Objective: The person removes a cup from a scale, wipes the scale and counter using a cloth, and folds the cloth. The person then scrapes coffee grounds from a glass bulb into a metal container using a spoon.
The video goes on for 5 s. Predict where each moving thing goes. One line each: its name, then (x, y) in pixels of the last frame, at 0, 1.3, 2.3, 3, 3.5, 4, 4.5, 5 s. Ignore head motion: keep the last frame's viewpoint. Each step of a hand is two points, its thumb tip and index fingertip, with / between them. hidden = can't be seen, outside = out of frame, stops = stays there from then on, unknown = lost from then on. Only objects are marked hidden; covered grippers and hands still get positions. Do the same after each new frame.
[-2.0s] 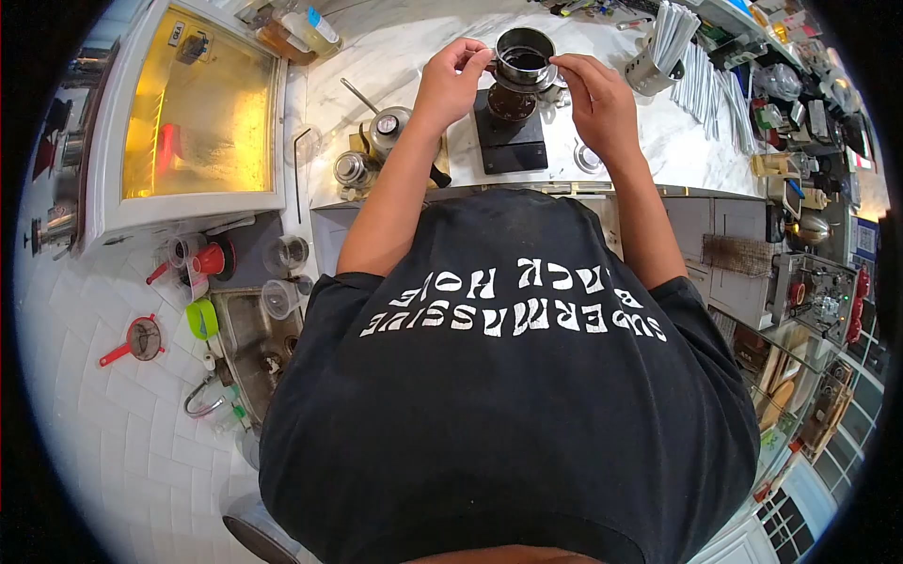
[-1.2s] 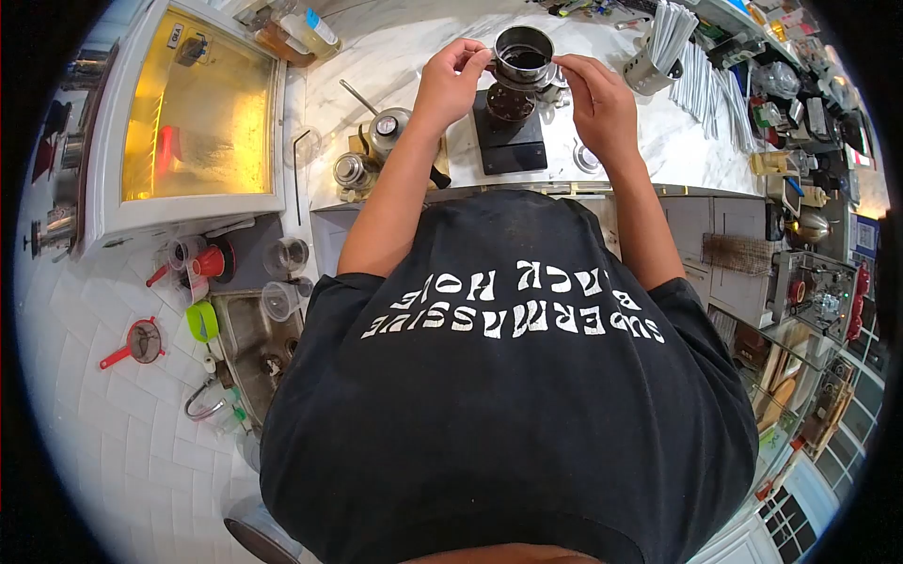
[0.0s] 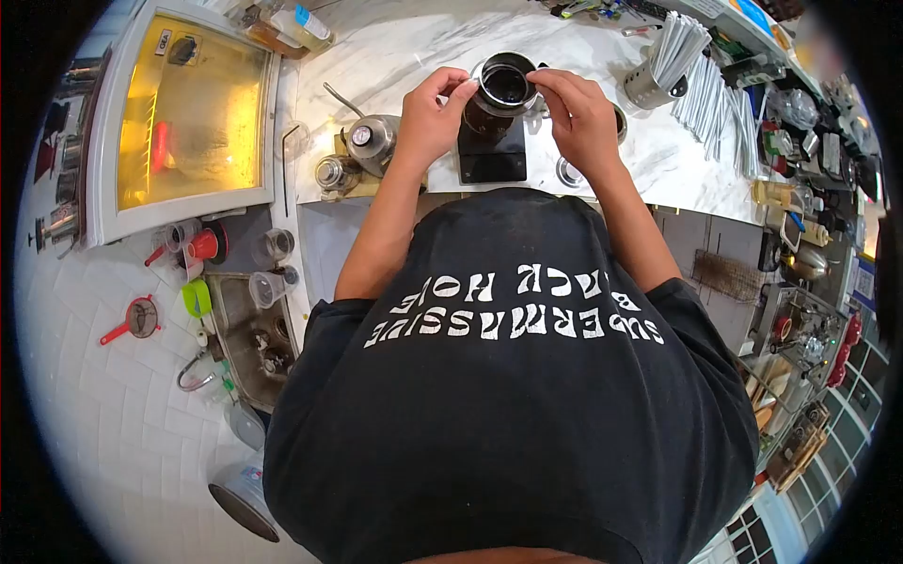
steel coffee dripper: (505, 85) (488, 77) (486, 82) (480, 89) stops
metal spoon: hidden hidden hidden hidden hidden (482, 103) (491, 107) (579, 88)
left hand: (474, 85)/(468, 83) (457, 87)/(453, 86) (454, 92)/(451, 91) (446, 98)/(445, 96) stops
right hand: (543, 89)/(533, 77) (533, 81)/(518, 65) (526, 95)/(508, 79) (522, 105)/(508, 89) (523, 118)/(510, 98) (501, 130)/(487, 113) (507, 134)/(493, 116) (620, 113)/(611, 98)

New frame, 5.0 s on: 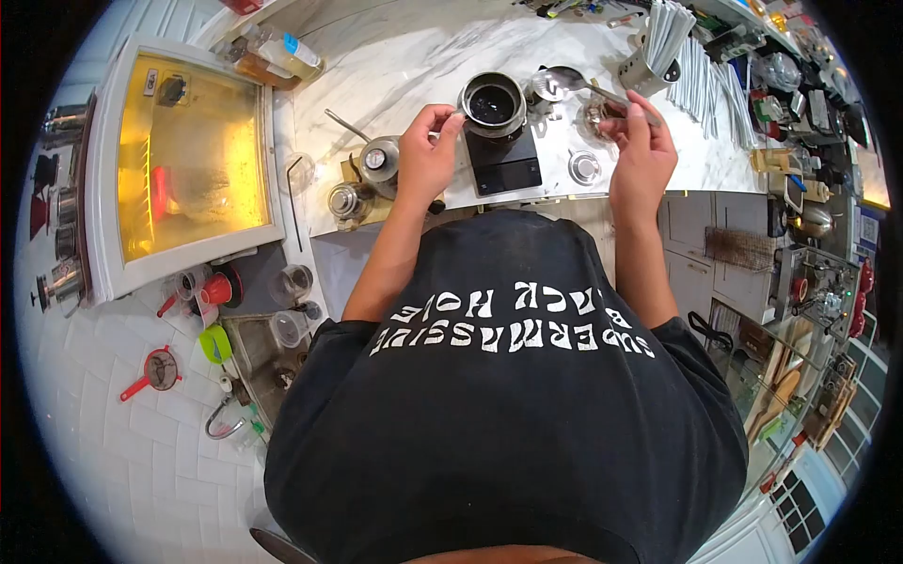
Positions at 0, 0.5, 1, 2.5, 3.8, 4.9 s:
steel coffee dripper: (492, 106) (501, 93) (489, 94) (554, 78) stops
metal spoon: (593, 87) (592, 89) (576, 88) (606, 50) (575, 68) (597, 58)
left hand: (458, 116)/(457, 115) (468, 107)/(467, 109) (459, 117)/(456, 117) (554, 99)/(552, 104) (559, 99)/(557, 106) (565, 122)/(549, 118)
right hand: (636, 108)/(624, 94) (616, 92)/(608, 88) (597, 88)/(589, 86) (635, 49)/(622, 45) (589, 58)/(582, 58) (613, 57)/(609, 50)

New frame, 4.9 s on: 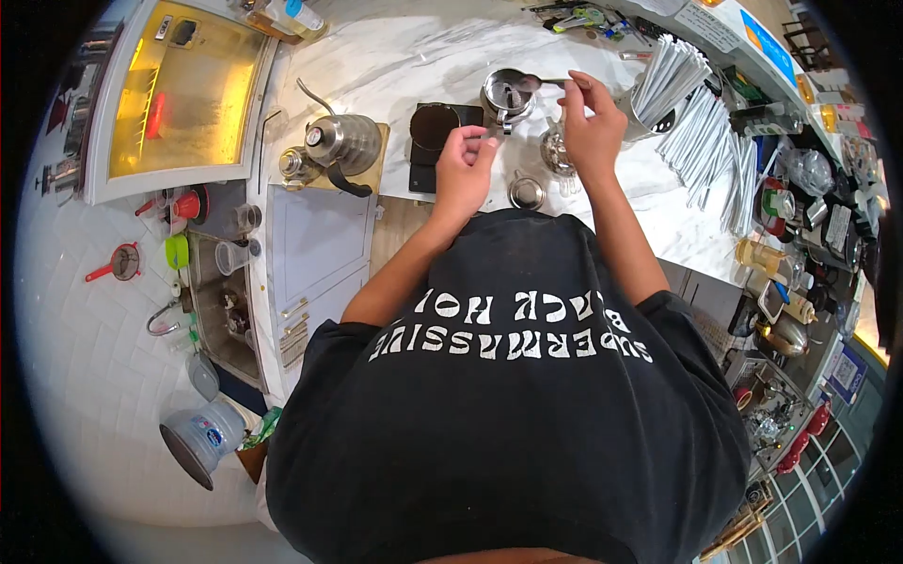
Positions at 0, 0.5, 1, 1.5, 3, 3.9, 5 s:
metal spoon: (545, 82) (532, 95) stops
dark cup of coffee: (435, 127) (435, 127) (435, 127) (426, 128) (428, 132) (388, 104) (357, 94)
left hand: (494, 142)/(483, 134) (442, 172)/(435, 163) (406, 192)/(402, 183) (356, 190)/(353, 180) (330, 162)/(330, 150) (310, 159)/(309, 149) (286, 175)/(286, 163)
right hand: (567, 85)/(567, 76) (533, 85)/(539, 78) (464, 145)/(480, 109) (416, 158)/(439, 95) (419, 154)/(445, 95) (382, 131)/(397, 64) (350, 119)/(362, 53)

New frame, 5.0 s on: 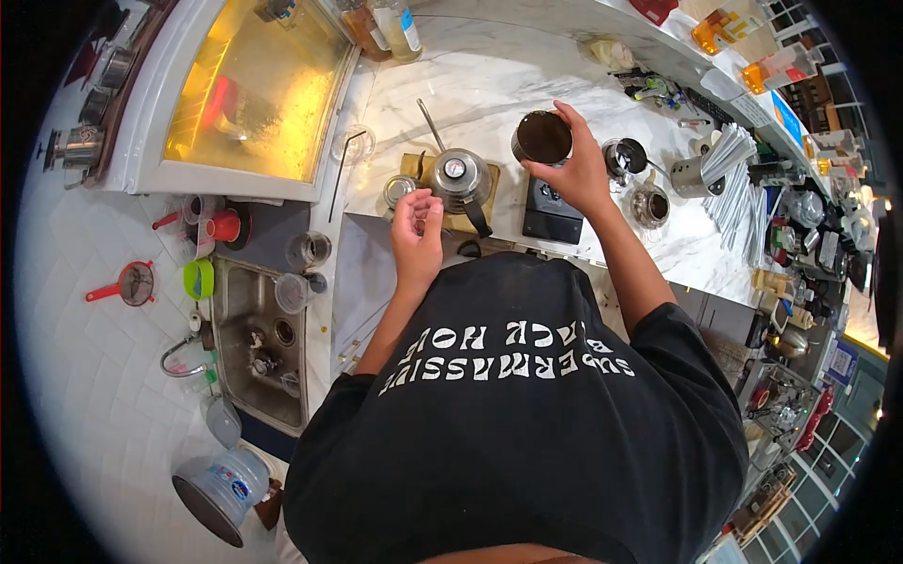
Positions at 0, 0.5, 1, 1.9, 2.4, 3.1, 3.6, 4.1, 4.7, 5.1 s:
dark cup of coffee: (543, 140) (548, 134) (562, 92) (577, 63) (582, 74) (581, 96) (591, 83) (596, 64) (591, 52) (586, 43)
left hand: (435, 205)/(429, 192) (424, 204)/(418, 193) (426, 186)/(419, 175) (454, 169)/(447, 160) (458, 173)/(450, 162) (453, 194)/(444, 182) (459, 180)/(451, 168) (474, 160)/(466, 148) (484, 143)/(478, 133) (484, 140)/(476, 130)
right hand: (528, 162)/(557, 102) (533, 155)/(569, 99) (545, 114)/(577, 59) (567, 82)/(585, 34) (572, 93)/(589, 44) (571, 119)/(593, 63) (583, 103)/(602, 50) (590, 82)/(605, 35) (586, 64)/(597, 26) (581, 54)/(592, 21)

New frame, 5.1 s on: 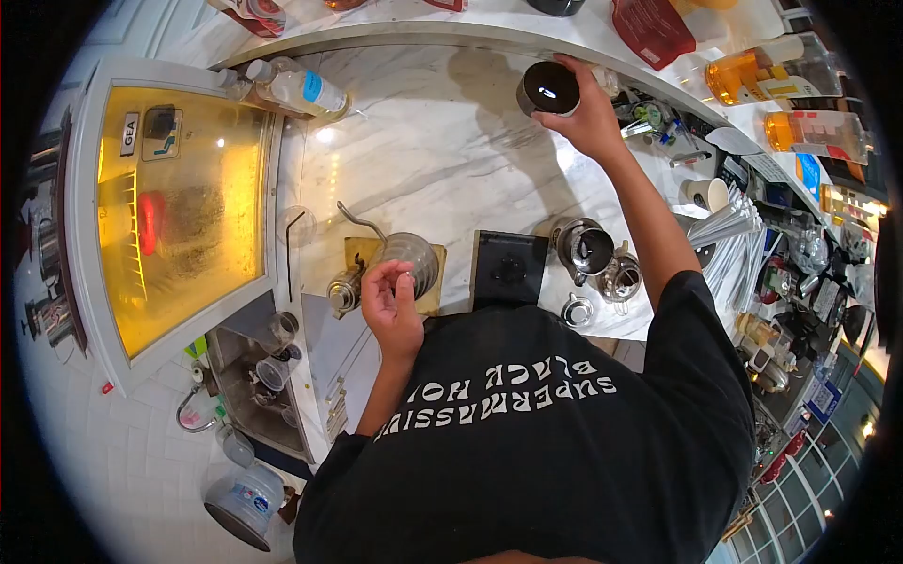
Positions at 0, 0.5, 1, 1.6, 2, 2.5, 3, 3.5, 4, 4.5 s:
left hand: (404, 277)/(395, 262) (408, 275)/(398, 261) (411, 275)/(404, 261) (416, 272)/(405, 257) (414, 280)/(404, 265) (415, 324)/(405, 307) (447, 343)/(441, 325) (497, 342)/(496, 327) (471, 365)/(469, 350) (363, 364)/(355, 350)
right hand: (539, 113)/(558, 58) (537, 103)/(557, 55) (535, 101)/(553, 54) (533, 100)/(551, 54) (532, 111)/(557, 53) (580, 171)/(599, 116) (616, 328)/(632, 314) (568, 332)/(581, 315) (573, 323)/(584, 311) (410, 337)/(416, 320)

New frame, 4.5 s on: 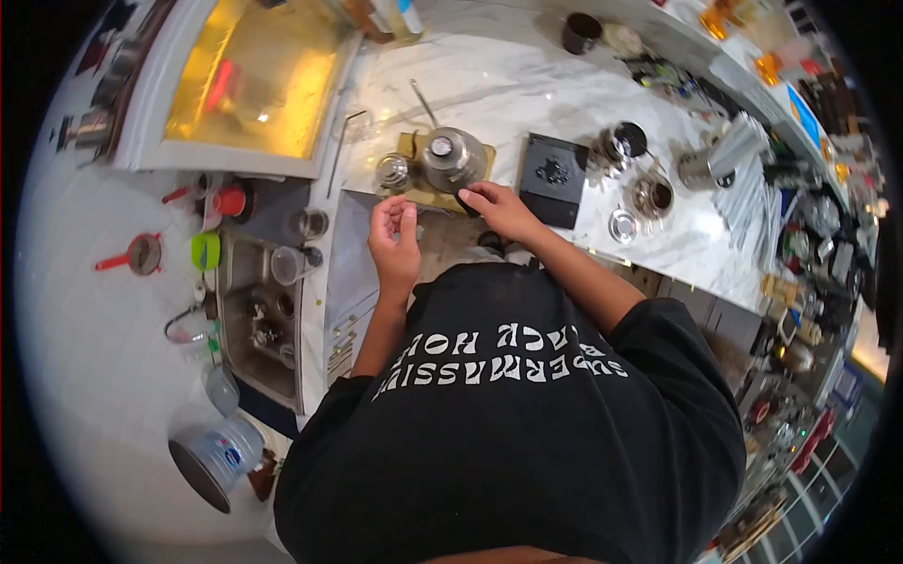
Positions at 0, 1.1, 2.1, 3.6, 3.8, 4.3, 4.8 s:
large steel gooseneck kettle: (450, 157) (454, 161) (469, 105) (468, 96) stops
small steel gooseneck pot: (394, 172) (400, 172) (371, 138) (389, 104) stops
stained yellow cloth: (435, 190) (435, 190) (435, 190) (435, 190) (435, 169) (441, 159) (588, 168)
left hand: (408, 209)/(402, 196) (390, 192)/(391, 200) (362, 160)/(369, 168) (378, 122)/(385, 129) (371, 127)/(375, 126) (361, 161)/(353, 148) (434, 184)/(432, 172)
right hand: (461, 195)/(464, 196) (460, 183)/(466, 202) (480, 112)/(488, 128) (439, 195)/(454, 165) (428, 213)/(427, 183) (461, 182)/(464, 177) (563, 174)/(574, 176)

